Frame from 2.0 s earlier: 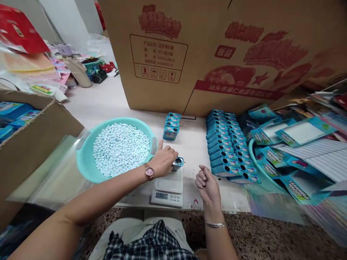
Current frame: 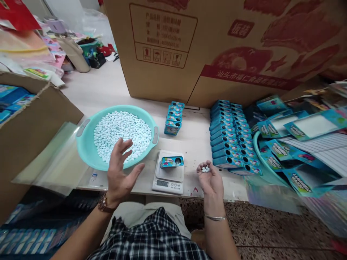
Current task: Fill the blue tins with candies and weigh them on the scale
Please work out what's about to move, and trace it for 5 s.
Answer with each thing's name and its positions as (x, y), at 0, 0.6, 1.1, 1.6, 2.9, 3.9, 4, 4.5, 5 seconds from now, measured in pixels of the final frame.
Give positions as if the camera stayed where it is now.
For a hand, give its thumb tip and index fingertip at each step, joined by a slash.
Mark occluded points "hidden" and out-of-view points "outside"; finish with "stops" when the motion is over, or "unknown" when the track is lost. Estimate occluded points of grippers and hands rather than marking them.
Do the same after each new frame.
blue candy tin: (172, 162) (172, 162) (163, 150) (127, 136) (155, 140) (171, 163) (171, 163) (171, 163) (175, 163)
handful of pale blue candies: (205, 169) (203, 165) (182, 152) hidden (175, 139) (212, 169) (211, 168) (201, 158) (190, 157)
left hand: (144, 164)/(123, 140) (161, 179)/(156, 155) (157, 158)/(162, 141) (122, 131)/(133, 131) (148, 148)/(159, 128) (136, 168)/(128, 145) (138, 170)/(132, 148) (167, 173)/(168, 152) (179, 170)/(178, 157)
right hand: (208, 161)/(208, 162) (206, 158)/(207, 158) (185, 143)/(184, 145) unknown

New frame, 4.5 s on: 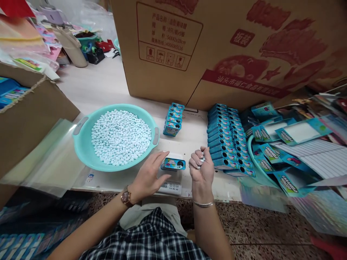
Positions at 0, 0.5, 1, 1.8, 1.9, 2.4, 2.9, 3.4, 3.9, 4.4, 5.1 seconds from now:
handful of pale blue candies: (202, 160) (192, 159) (216, 160) hidden hidden hidden hidden hidden hidden hidden hidden
left hand: (169, 174)/(170, 153) (180, 171)/(179, 158) (169, 168)/(167, 149) (164, 170)/(166, 158) (164, 170)/(166, 158) (163, 171)/(165, 159) (159, 172)/(161, 159) (162, 172)/(165, 162) (167, 171)/(170, 162) (164, 167)/(167, 159) (173, 166)/(175, 164)
right hand: (207, 145)/(203, 149) (201, 144)/(195, 147) (221, 146)/(217, 150) (204, 145)/(197, 149) (203, 145)/(196, 149) (201, 146)/(194, 149) (221, 147)/(216, 152) (224, 150)/(217, 154) (180, 164)/(177, 160) (229, 163)/(222, 162) (206, 160)/(199, 162)

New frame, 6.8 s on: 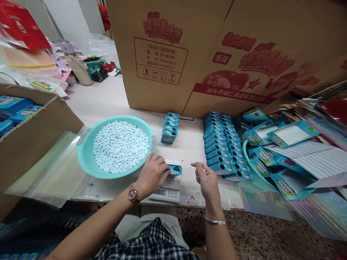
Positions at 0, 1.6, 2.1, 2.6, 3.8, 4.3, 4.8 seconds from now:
blue candy tin: (173, 170) hidden hidden hidden (165, 144) stops
pair of blue candy tins: hidden hidden outside outside (75, 151) (95, 150) (93, 164)
left hand: (170, 170)/(170, 172) outside outside outside (57, 156)/(77, 145) (87, 152)/(93, 143) (88, 164)/(92, 156)
right hand: (197, 163)/(192, 165) (127, 147)/(133, 148) (111, 152)/(120, 152) (109, 154)/(118, 156) (125, 136)/(123, 134) (101, 165)/(113, 138) (97, 180)/(106, 137)

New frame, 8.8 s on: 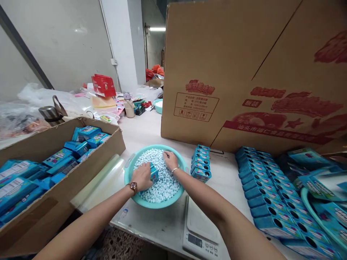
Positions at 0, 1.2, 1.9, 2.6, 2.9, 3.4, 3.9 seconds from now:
pair of blue candy tins: (152, 173) (153, 162) (153, 166) (150, 169) (149, 174) (154, 174) (152, 166)
left hand: (152, 181)/(151, 169) (155, 169)/(149, 153) (154, 171)/(150, 156) (155, 174)/(149, 160) (147, 183)/(148, 170) (156, 179)/(153, 166) (157, 170)/(149, 156)
right hand: (163, 154)/(162, 153) (157, 148)/(157, 148) (155, 151)/(154, 153) (158, 150)/(152, 154) (163, 161)/(164, 156) (160, 156)/(160, 158) (158, 149)/(157, 151)

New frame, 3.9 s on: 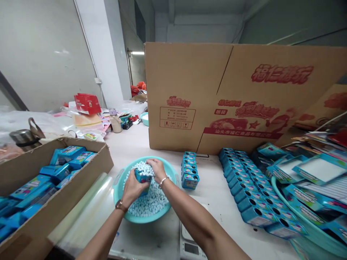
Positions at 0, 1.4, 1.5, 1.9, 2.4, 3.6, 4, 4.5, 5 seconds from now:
pair of blue candy tins: (143, 177) (145, 170) (143, 175) (146, 176) (146, 175) (131, 202) (136, 183) (145, 180) (176, 194)
handful of pale blue candies: hidden hidden hidden hidden hidden hidden (161, 173) (160, 163) (205, 172)
left hand: (148, 181)/(139, 168) (147, 181)/(143, 168) (148, 182)/(142, 168) (150, 185)/(144, 169) (151, 186)/(142, 170) (139, 215)/(128, 188) (143, 192)/(134, 176) (150, 191)/(143, 171) (182, 207)/(171, 179)
right hand: (147, 159)/(147, 162) (149, 160)/(147, 162) (149, 160)/(147, 162) (149, 161)/(144, 163) (156, 155)/(150, 158) (150, 196)/(149, 196) (157, 165)/(158, 167) (159, 157)/(161, 157) (202, 166)/(204, 167)

